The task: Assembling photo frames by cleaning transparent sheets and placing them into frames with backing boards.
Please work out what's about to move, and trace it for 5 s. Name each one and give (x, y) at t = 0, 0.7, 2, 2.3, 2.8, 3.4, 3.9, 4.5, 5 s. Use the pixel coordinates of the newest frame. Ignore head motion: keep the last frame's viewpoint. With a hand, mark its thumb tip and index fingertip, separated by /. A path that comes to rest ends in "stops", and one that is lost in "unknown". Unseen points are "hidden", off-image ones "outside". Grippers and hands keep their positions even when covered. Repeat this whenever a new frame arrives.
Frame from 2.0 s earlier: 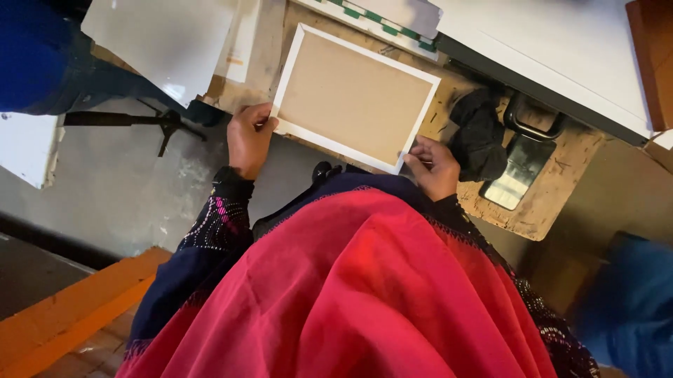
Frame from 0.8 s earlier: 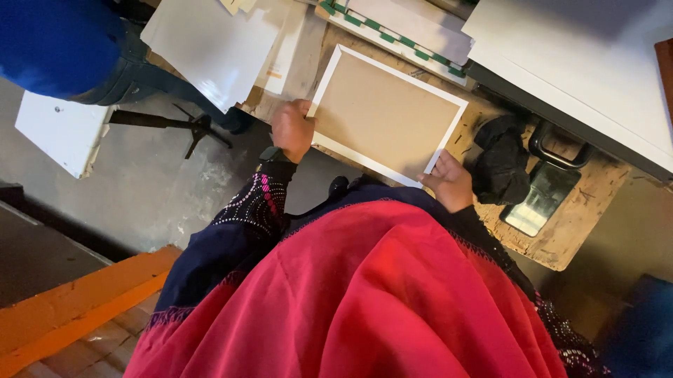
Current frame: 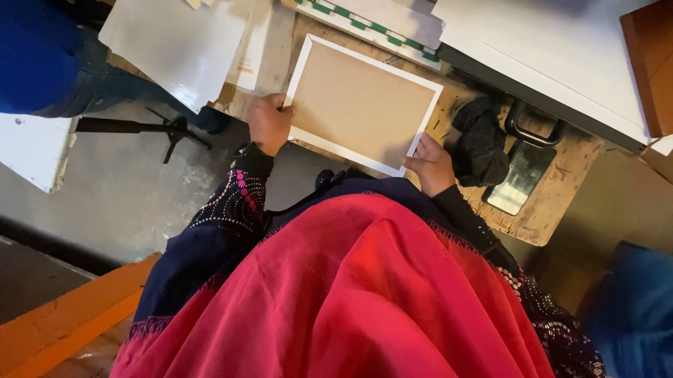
left hand: (296, 108)/(292, 99) (295, 108)/(286, 98) (294, 105)/(290, 99) (294, 104)/(292, 100) (298, 104)/(298, 103) (294, 105)/(295, 104) (271, 111)/(263, 102) (236, 128)/(229, 116) (229, 135)/(221, 127)
right hand: (396, 158)/(424, 128) (406, 154)/(433, 126) (401, 149)/(404, 128) (418, 158)/(439, 136) (410, 163)/(422, 136) (416, 159)/(437, 136) (415, 152)/(431, 123) (406, 155)/(414, 126) (408, 160)/(415, 129)

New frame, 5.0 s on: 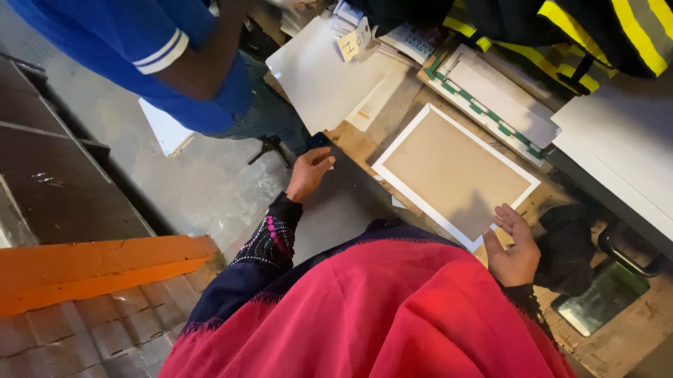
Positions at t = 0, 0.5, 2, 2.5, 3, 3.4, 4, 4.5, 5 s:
glossy white sheet: hidden hidden (253, 63) (303, 72) (449, 145) (452, 166) (462, 159) (465, 161) (459, 160)
left hand: (335, 156)/(329, 148) (321, 150)/(317, 141) unknown
right hand: (487, 230)/(503, 205) (473, 225)/(484, 200) (290, 105)/(310, 92) (381, 96)/(388, 99) (523, 168)/(528, 176) (522, 185)/(525, 193) (528, 177)/(533, 184) stops

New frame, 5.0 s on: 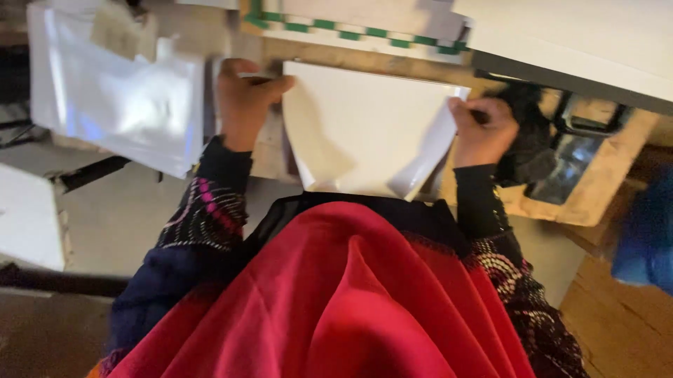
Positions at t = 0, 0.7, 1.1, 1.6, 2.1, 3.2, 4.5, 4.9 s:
glossy white sheet: (368, 128) (365, 130) (363, 130) (363, 131) (368, 129) (373, 127) (367, 133) (369, 157)
left hand: (292, 80)/(259, 70) (294, 83)/(259, 70) (294, 75)/(260, 67) (296, 76)/(263, 68) (294, 84)/(260, 72) (291, 85)/(256, 76) (264, 105)/(239, 84) (349, 165)/(369, 131)
right hand: (453, 98)/(461, 107) (452, 100)/(460, 115) (453, 98)/(461, 106) (452, 96)/(462, 107) (453, 98)/(459, 115) (455, 101)/(461, 110) (465, 117)/(483, 108) (481, 147)/(482, 131)

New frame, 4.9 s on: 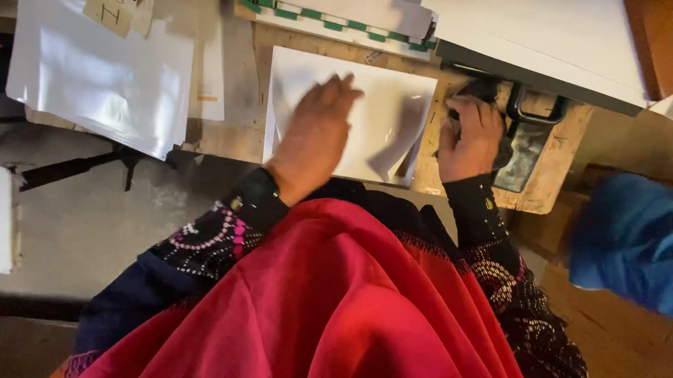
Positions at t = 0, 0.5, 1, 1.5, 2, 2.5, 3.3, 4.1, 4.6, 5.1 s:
glossy white sheet: (355, 118) (347, 102) (337, 127) (334, 135) (334, 120) (329, 112) (318, 134) (320, 135) (318, 124) (321, 123)
black cloth: (484, 110) (484, 110) (391, 108) (304, 87) (263, 124) (230, 221) (258, 86) (277, 92) (305, 109) (365, 134)
left hand: (336, 126)/(357, 89) (394, 183)/(407, 149) (348, 181)/(341, 171) (316, 173)/(293, 177) (314, 176)/(291, 176) (314, 179)/(290, 159) (276, 165)/(265, 170) (272, 167)/(258, 169) stops
right hand: (453, 116)/(454, 99) (491, 115)/(482, 87) (413, 111)/(402, 119) (305, 75)/(295, 79) (262, 120)/(248, 126) (215, 209)/(200, 209) (262, 110)/(266, 108) (277, 116)/(289, 111) (296, 150)/(320, 144) (358, 170)/(365, 162)

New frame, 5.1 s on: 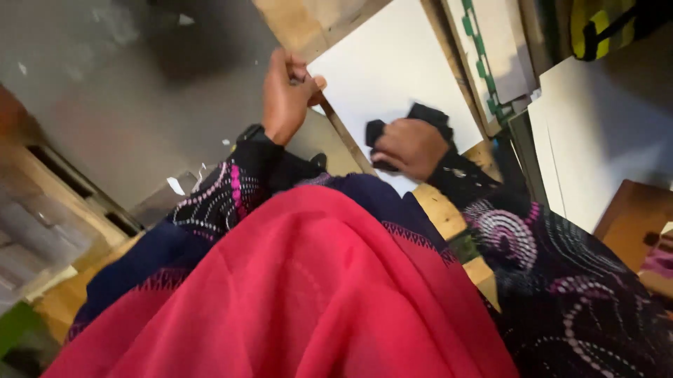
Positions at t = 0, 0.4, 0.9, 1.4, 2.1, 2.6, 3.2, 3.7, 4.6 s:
glossy white sheet: (391, 84) (388, 87) (394, 94) (404, 102) stops
black cloth: (410, 128) (401, 140) (434, 198) (395, 81) (431, 169) (447, 236) (462, 132) (430, 170) (465, 183)
left hand: (317, 76)/(303, 65) (317, 75)/(300, 65) (320, 77)/(298, 63) (371, 66)/(412, 31) (404, 82)/(417, 21) (403, 78)/(415, 15) (400, 67)/(415, 14) (396, 69)/(416, 16) (350, 72)/outside
right hand: (381, 150)/(390, 150) (363, 160)/(379, 160) (414, 198)/(424, 209) (439, 62)/(450, 43) (432, 163)/(473, 158) (449, 230)/(473, 213) (437, 132)/(464, 114) (419, 172)/(446, 155) (457, 190)/(482, 177)

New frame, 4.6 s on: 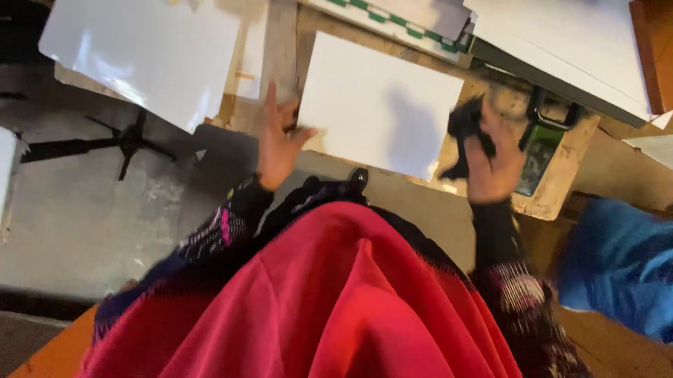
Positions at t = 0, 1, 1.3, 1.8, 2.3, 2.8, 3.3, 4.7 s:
black cloth: (467, 134) (420, 90) (376, 141) (381, 139) (382, 131) (343, 140) (352, 148) (451, 107)
left hand: (317, 130)/(271, 86) (306, 142)/(266, 105) (303, 143)/(267, 107) (303, 143)/(265, 105) (300, 145)/(264, 108) (271, 131)/(270, 111) (298, 137)/(269, 104) (305, 141)/(288, 111)
right hand: (466, 143)/(477, 120) (402, 107)/(392, 81) (369, 159)/(350, 148) (383, 184)/(364, 135) (374, 153)/(354, 144) (341, 164)/(314, 159) (339, 185)/(324, 167) (439, 134)/(449, 107)

